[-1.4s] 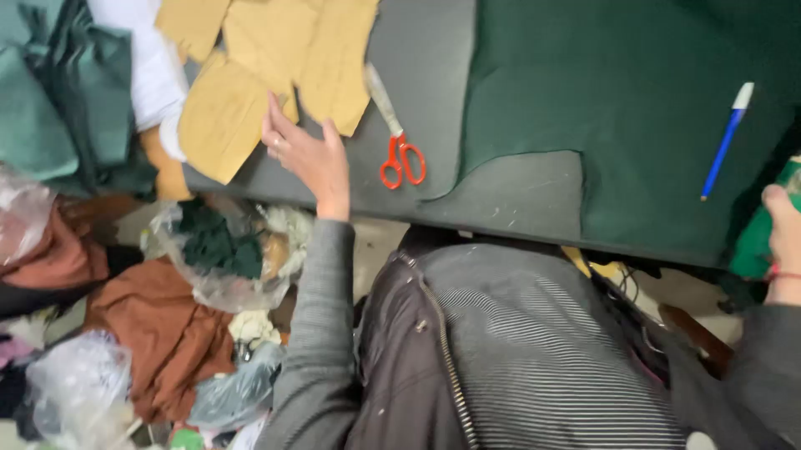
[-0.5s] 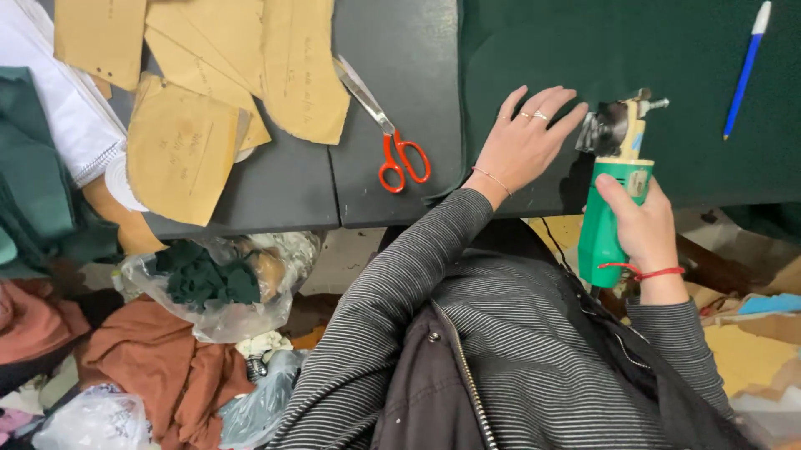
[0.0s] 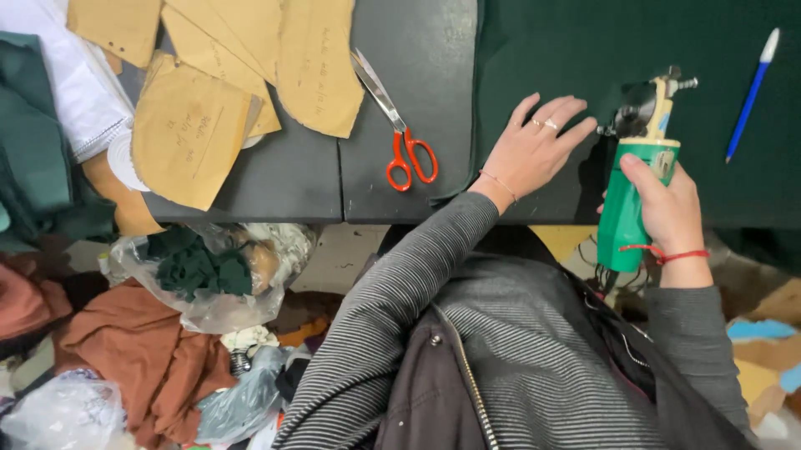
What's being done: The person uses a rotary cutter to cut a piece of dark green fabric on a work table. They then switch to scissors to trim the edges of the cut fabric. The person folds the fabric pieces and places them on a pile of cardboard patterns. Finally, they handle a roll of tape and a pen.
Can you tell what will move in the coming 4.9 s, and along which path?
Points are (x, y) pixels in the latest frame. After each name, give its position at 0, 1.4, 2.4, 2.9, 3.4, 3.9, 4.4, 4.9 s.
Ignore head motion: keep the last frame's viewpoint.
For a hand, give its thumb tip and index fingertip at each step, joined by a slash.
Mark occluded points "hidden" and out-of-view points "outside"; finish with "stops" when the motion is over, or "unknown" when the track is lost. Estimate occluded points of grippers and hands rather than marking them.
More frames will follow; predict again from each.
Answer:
green electric rotary cutter: (638, 177) outside outside outside outside outside outside (728, 16)
left hand: (567, 143)/(591, 119) (594, 131)/(609, 81) (591, 116)/(605, 84) (588, 118)/(598, 80) (580, 108)/(590, 78) (546, 15)/outside (535, 18)/outside (571, 120)/(587, 84)
right hand: (631, 156)/(628, 156) (762, 45)/outside outside outside outside outside outside (761, 50)/(725, 6)

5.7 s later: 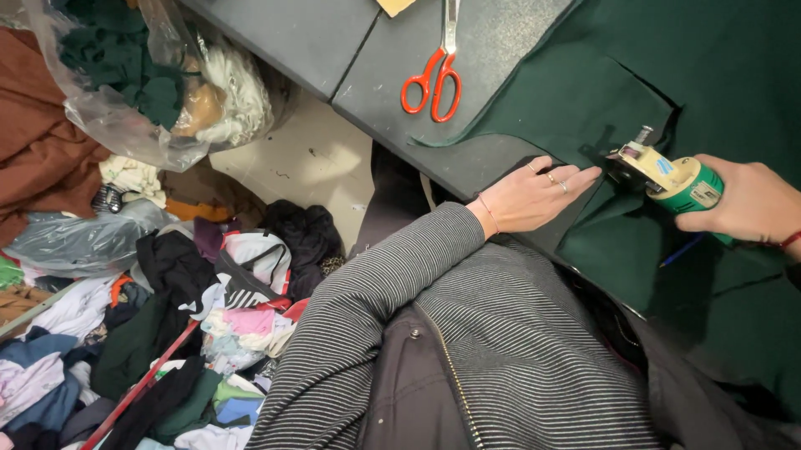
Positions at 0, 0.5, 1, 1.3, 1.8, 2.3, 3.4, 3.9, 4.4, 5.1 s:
green electric rotary cutter: (676, 183) (659, 159) (645, 133) (622, 127) (621, 156) (616, 153) (587, 111) (619, 211) (763, 217) (768, 109)
left hand: (561, 197)/(588, 174) (560, 196)/(585, 171) (562, 194)/(585, 171) (561, 194)/(589, 168) (533, 225)/(537, 213) (514, 136)/(527, 118) (518, 136)/(532, 129) (500, 122)/(509, 120) (617, 184)/(628, 170) (633, 173)/(634, 174)
right hand: (679, 224)/(685, 175) (670, 201)/(671, 153) (662, 176)/(664, 124) (647, 170)/(646, 107) (628, 196)/(630, 153) (614, 192)/(623, 144) (586, 154)/(595, 108) (614, 246)/(625, 200) (726, 249)/(758, 212) (778, 155)/(771, 110)

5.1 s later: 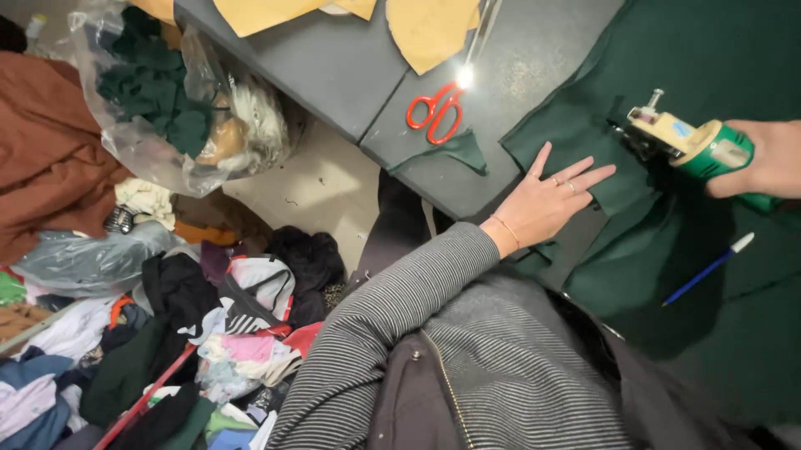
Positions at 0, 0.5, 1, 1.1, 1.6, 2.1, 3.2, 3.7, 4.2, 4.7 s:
green electric rotary cutter: (698, 148) (710, 159) (680, 138) (680, 137) (661, 113) (642, 97) (612, 97) (588, 96) (576, 95) (555, 94)
small rounded green fabric piece: (582, 144) (582, 144) (582, 144) (582, 144) (582, 144) (555, 142) (541, 153) (539, 156) (540, 162) (539, 163)
left hand: (569, 206)/(571, 207) (553, 197)/(561, 204) (549, 196)/(556, 203) (548, 194)/(556, 201) (545, 196)/(555, 202) (541, 195)/(545, 205) (507, 191)/(509, 204) (502, 191)/(502, 203) (500, 191)/(495, 200) (499, 190)/(493, 198)
right hand: (711, 189)/(703, 149) (724, 200)/(706, 154) (686, 184)/(695, 138) (686, 183)/(689, 140) (672, 156)/(680, 103) (664, 142)/(657, 84) (650, 137)/(630, 82) (620, 133)/(602, 78) (610, 131)/(593, 72) (591, 127)/(574, 71)

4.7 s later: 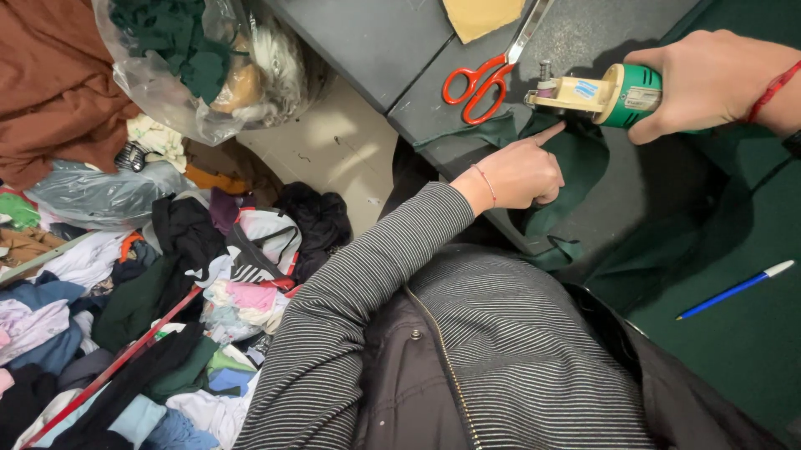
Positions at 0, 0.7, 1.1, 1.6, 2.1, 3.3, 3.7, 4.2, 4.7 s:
green electric rotary cutter: (613, 96) outside (759, 221) (789, 266) hidden hidden hidden hidden hidden
orange-handled scissors: (504, 63) (504, 63) (504, 63) (504, 63) (504, 63) (605, 130) (332, 159) (297, 157) (326, 151)
small rounded green fabric piece: (574, 166) (573, 154) (563, 179) (550, 160) (282, 138) (294, 128) (281, 131) (261, 125) (262, 132)
green fabric scrap strip: (556, 254) (556, 254) (556, 254) (589, 258) (478, 193) (102, 126) hidden hidden hidden
left hand: (528, 189)/(522, 197) (557, 175)/(563, 187) (569, 126)/(565, 85) (533, 168)/(525, 146) (260, 150)/(253, 143) (265, 113)/(280, 101) (260, 117)/(269, 109) (231, 112)/(244, 102) (234, 117)/(249, 107)
right hand: (642, 139)/(635, 73) (750, 198)/(786, 152) (707, 242)/(770, 244) (579, 265)/(598, 242) (496, 183)/(493, 167) (590, 138)/(598, 129) (370, 181)/(367, 158) (337, 180)/(331, 149) (370, 180)/(358, 144)

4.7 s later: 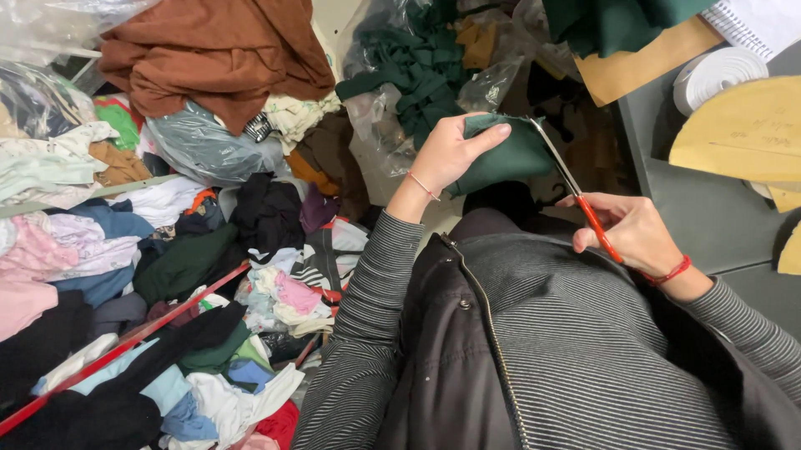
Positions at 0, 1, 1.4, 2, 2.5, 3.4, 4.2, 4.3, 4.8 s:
orange-handled scissors: (581, 200) (559, 191) (547, 187) (543, 185) (528, 171) (474, 154) (565, 154) (592, 175) (730, 247)
small rounded green fabric piece: (507, 154) (487, 160) (480, 158) (471, 160) (464, 155) (427, 159) (435, 128) (452, 133) outside
left hand: (506, 131)/(508, 129) (489, 135)/(493, 133) (482, 135)/(486, 137) (470, 134)/(474, 128) (466, 132)/(470, 129) (427, 138)/(431, 129) (415, 118)/(421, 110) (437, 112)/(445, 102) outside
right hand: (573, 242)/(566, 206) (555, 234)/(551, 201) (547, 233)/(537, 195) (542, 230)/(537, 192) (524, 217)/(525, 178) (476, 201)/(485, 161) (551, 195)/(554, 165) (575, 208)/(579, 181) (680, 268)/(683, 249)

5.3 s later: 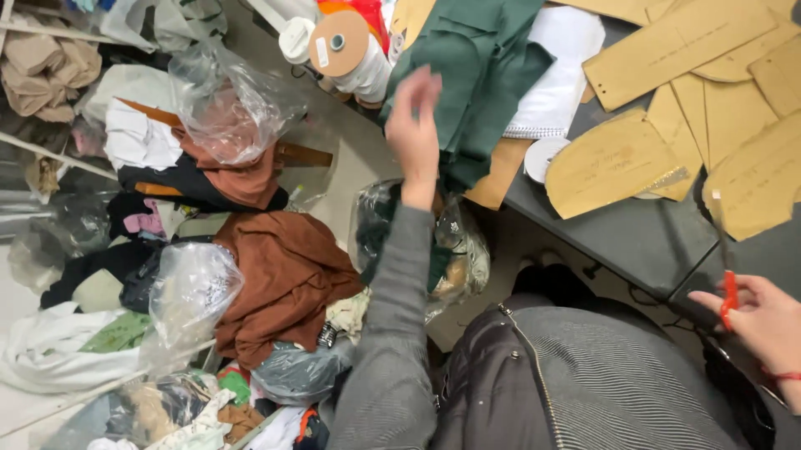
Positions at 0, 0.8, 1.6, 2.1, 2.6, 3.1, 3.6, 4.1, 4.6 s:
orange-handled scissors: (727, 273) (714, 208) (734, 232) (729, 243) (717, 275) stops
small rounded green fabric piece: (444, 69) (444, 69) (444, 69) (435, 107) (444, 136) (533, 189) (562, 184) (600, 178) (648, 170)
curved green fabric panels: (469, 44) (469, 44) (469, 44) (469, 44) (469, 44) (469, 44) (464, 100) (442, 81) (568, 224)
left hand: (429, 89)/(424, 70) (481, 240)/(486, 256) (407, 138)/(415, 111) (421, 119)/(426, 108) (448, 186)/(460, 167) (538, 228)/(544, 206) (438, 154)/(450, 132) (403, 112)/(402, 100) (533, 176)/(537, 153)
right hand: (699, 300)/(716, 290) (701, 235)/(718, 230) (717, 256)/(747, 243) (633, 229)/(644, 209) (568, 232)/(565, 211) (554, 243)/(560, 199) unknown

